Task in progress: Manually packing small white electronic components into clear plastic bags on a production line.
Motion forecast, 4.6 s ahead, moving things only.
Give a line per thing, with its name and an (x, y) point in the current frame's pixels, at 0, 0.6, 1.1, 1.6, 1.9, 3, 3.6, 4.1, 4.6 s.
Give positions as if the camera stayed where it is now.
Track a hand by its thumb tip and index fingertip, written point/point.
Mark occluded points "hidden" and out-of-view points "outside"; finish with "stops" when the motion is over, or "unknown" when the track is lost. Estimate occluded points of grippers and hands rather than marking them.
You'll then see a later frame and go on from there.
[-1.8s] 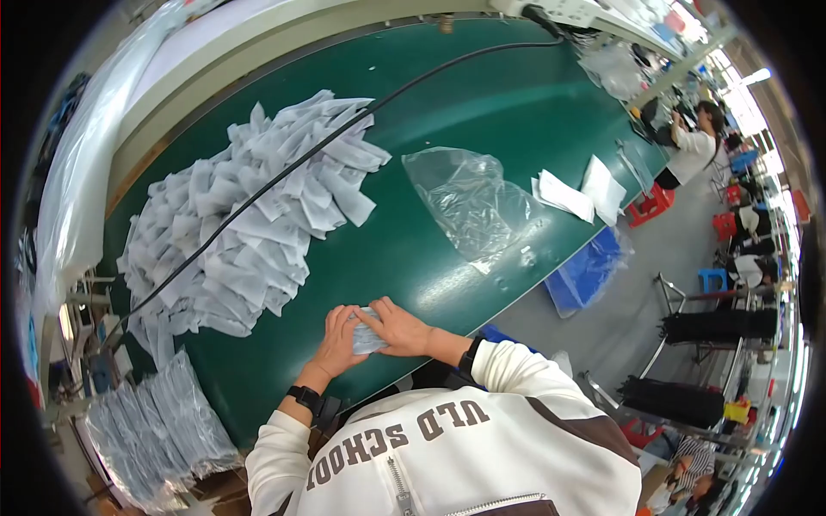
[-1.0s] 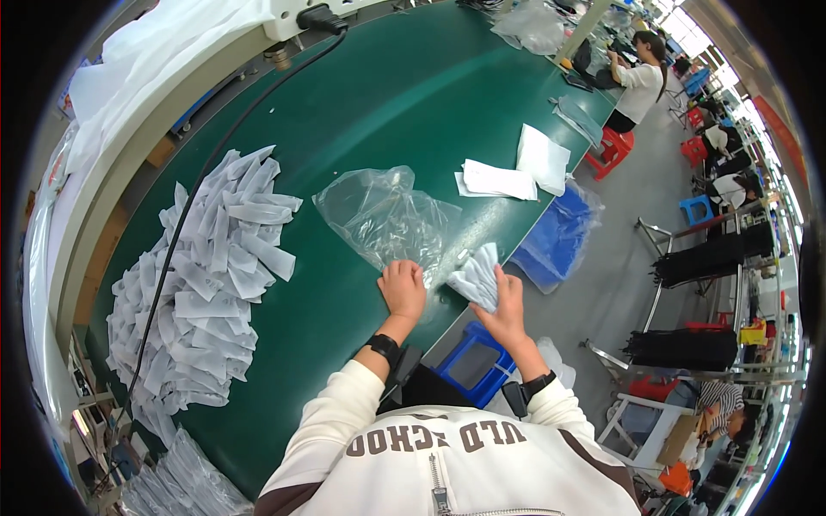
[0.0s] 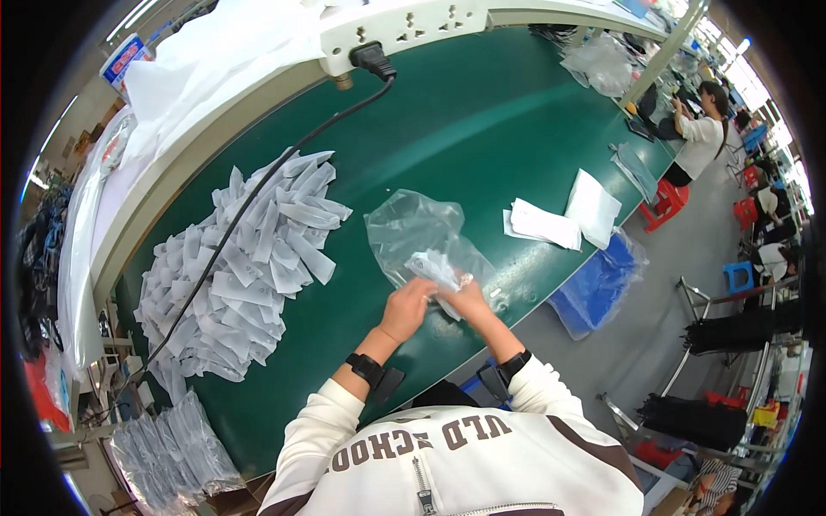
clear plastic bag: (423, 243) (424, 259) (460, 241) stops
bundle of white sleeved components: (435, 271) (418, 235) (449, 211) stops
bundle of white sleeved components: hidden hidden hidden (307, 269) (317, 304) (335, 319) (320, 357) (334, 399) (343, 390)
left hand: (429, 294)/(431, 287) (456, 329)/(462, 322) (417, 306)/(415, 285) (327, 282)/(323, 267) (351, 344)/(352, 325) (337, 402)/(333, 386) (330, 392)/(319, 375) (333, 418)/(324, 404) (330, 406)/(324, 398)
right hand: (435, 292)/(445, 274) (425, 256)/(442, 222) (452, 237)/(477, 205) (541, 273)/(540, 265) (369, 306)/(364, 298) (313, 272)/(317, 263) (313, 340)/(321, 339) (339, 365)/(346, 344) (359, 372)/(350, 366)

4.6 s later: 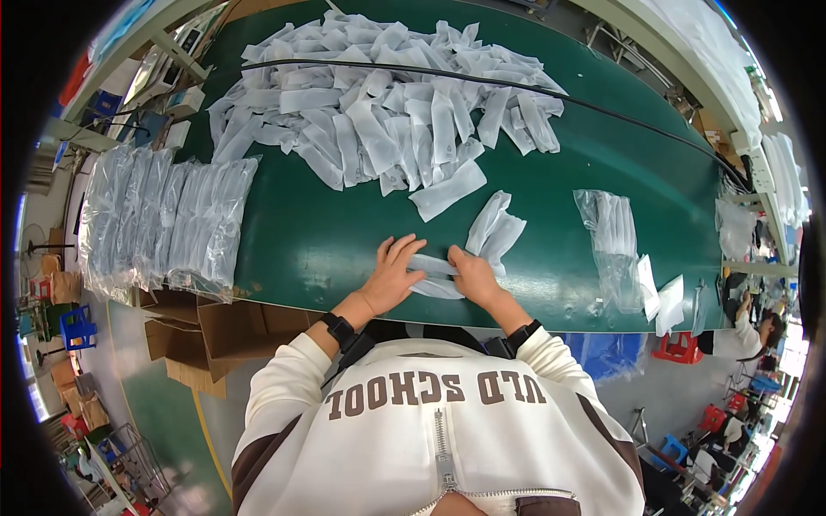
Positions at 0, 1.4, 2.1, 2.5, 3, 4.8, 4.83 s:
bundle of white sleeved components: (435, 276) (446, 289) (450, 286) (449, 285) (446, 288) (438, 266) (438, 266)
left hand: (413, 282)/(421, 271) (420, 298)/(439, 275) (425, 299)/(441, 275) (425, 299)/(438, 275) (427, 299)/(439, 276) (429, 256)/(435, 244) (428, 253)/(434, 243)
right hand: (455, 271)/(454, 260) (492, 268)/(505, 263) (491, 274)/(492, 268) (490, 278)/(495, 272) (477, 278)/(473, 273) (430, 293)/(444, 247) (430, 291)/(444, 246)

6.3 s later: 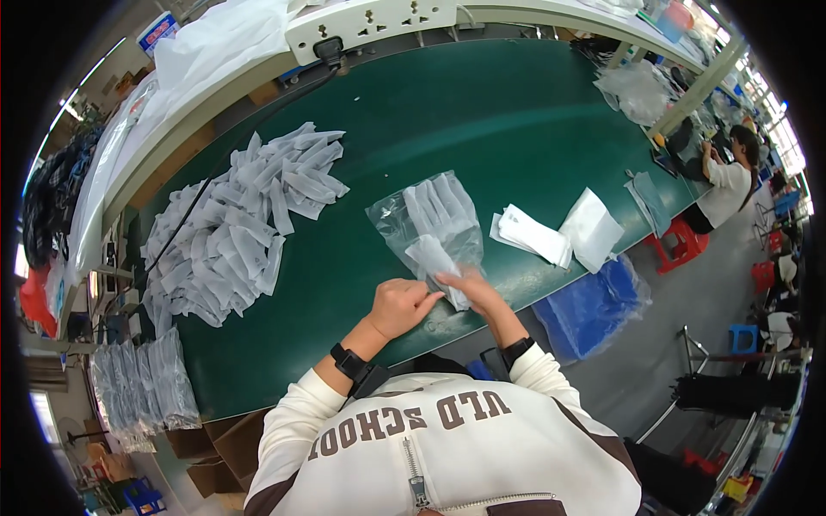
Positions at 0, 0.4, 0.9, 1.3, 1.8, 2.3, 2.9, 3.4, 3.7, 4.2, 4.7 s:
clear plastic bag: (432, 230) (422, 228) (419, 243) (417, 240) (413, 230) stops
bundle of white sleeved components: (436, 266) (411, 258) (393, 239) (392, 229) (387, 220) stops
bundle of white sleeved components: hidden hidden hidden hidden (262, 241) (296, 282) (291, 301) (275, 322) (297, 359) (313, 366) (322, 355)
left hand: (437, 295)/(419, 297) (406, 269)/(394, 278) (430, 316)/(417, 316) (420, 321)/(413, 320) (298, 254)/(285, 237) (317, 306)/(314, 281) (305, 362)/(299, 333) (308, 352)/(288, 322) (310, 371)/(298, 353) (313, 384)/(307, 372) (308, 372)/(303, 362)
right hand: (438, 278)/(438, 271) (413, 264)/(411, 260) (391, 261)/(415, 233) (403, 263)/(419, 246) (467, 295)/(468, 293) (384, 296)/(380, 290) (339, 264)/(323, 254) (315, 319)/(320, 315) (292, 347)/(297, 342) (267, 331)/(268, 325) (330, 330)/(338, 331)

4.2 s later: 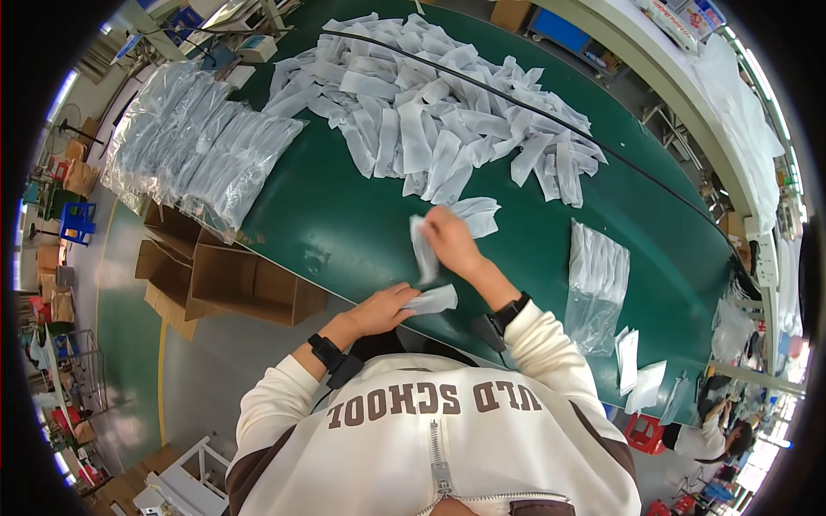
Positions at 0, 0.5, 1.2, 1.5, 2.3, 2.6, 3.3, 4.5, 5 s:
bundle of white sleeved components: (431, 301) (443, 297) (451, 288) (451, 293) (456, 296) (455, 292) (463, 292) (461, 281) (459, 281)
left hand: (415, 315)/(418, 299) (422, 301)/(432, 292) (427, 303)/(439, 283) (428, 303)/(441, 285) (431, 306)/(448, 278) (437, 300)/(450, 274) (440, 307)/(457, 267) (441, 299)/(456, 264) (440, 299)/(453, 264)
right hand: (423, 232)/(429, 227) (463, 281)/(467, 287) (474, 263)/(477, 260) (482, 286)/(482, 281) (485, 240)/(485, 242) (479, 269)/(480, 267) (480, 190)/(477, 176) (481, 260)/(483, 252) (504, 263)/(503, 256)

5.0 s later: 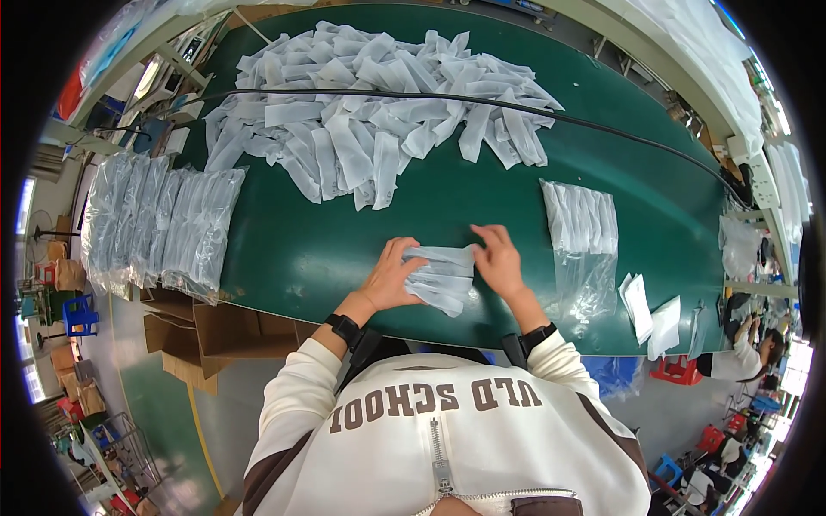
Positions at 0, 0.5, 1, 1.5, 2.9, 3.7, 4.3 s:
bundle of white sleeved components: (440, 277) (434, 275) (428, 274) (578, 371) (599, 211) hidden hidden
left hand: (427, 300)/(429, 262) (426, 273)/(429, 258) (418, 262)/(430, 251) (574, 320)/(587, 295) (592, 313)/(591, 307) (463, 281)/(471, 251) (468, 291)/(471, 253)
right hand: (482, 246)/(479, 239) (441, 298)/(447, 252) (432, 297)/(439, 255) (557, 383)/(584, 373) (584, 213)/(617, 214) (589, 187)/(606, 169) (494, 133)/(504, 121)

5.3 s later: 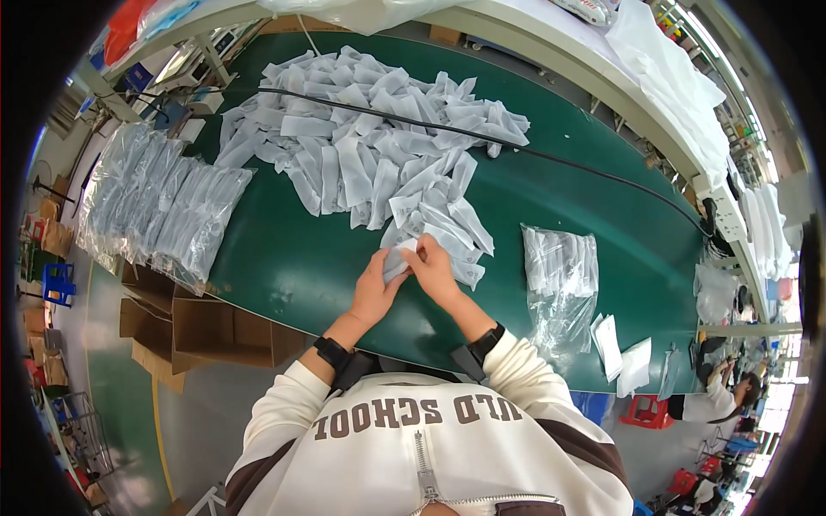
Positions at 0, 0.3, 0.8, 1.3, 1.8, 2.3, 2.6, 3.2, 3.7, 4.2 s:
bundle of white sleeved components: (399, 259) (414, 306) (419, 331) (424, 318) (428, 329) (432, 321) (438, 329) stops
left hand: (402, 279)/(395, 258) (404, 317)/(406, 298) (398, 336)/(402, 325) (400, 329)/(408, 318) (407, 338)/(416, 315) (409, 337)/(416, 319) (415, 339)/(425, 317) (417, 335)/(433, 310) stops
right hand: (407, 257)/(413, 251) (429, 250)/(436, 248) (436, 291)/(436, 293) (440, 294)/(443, 281) (461, 229)/(466, 230) (448, 287)/(454, 286) (434, 208)/(438, 202) (471, 296)/(468, 295) (467, 306)/(464, 301) (453, 309)/(454, 297)

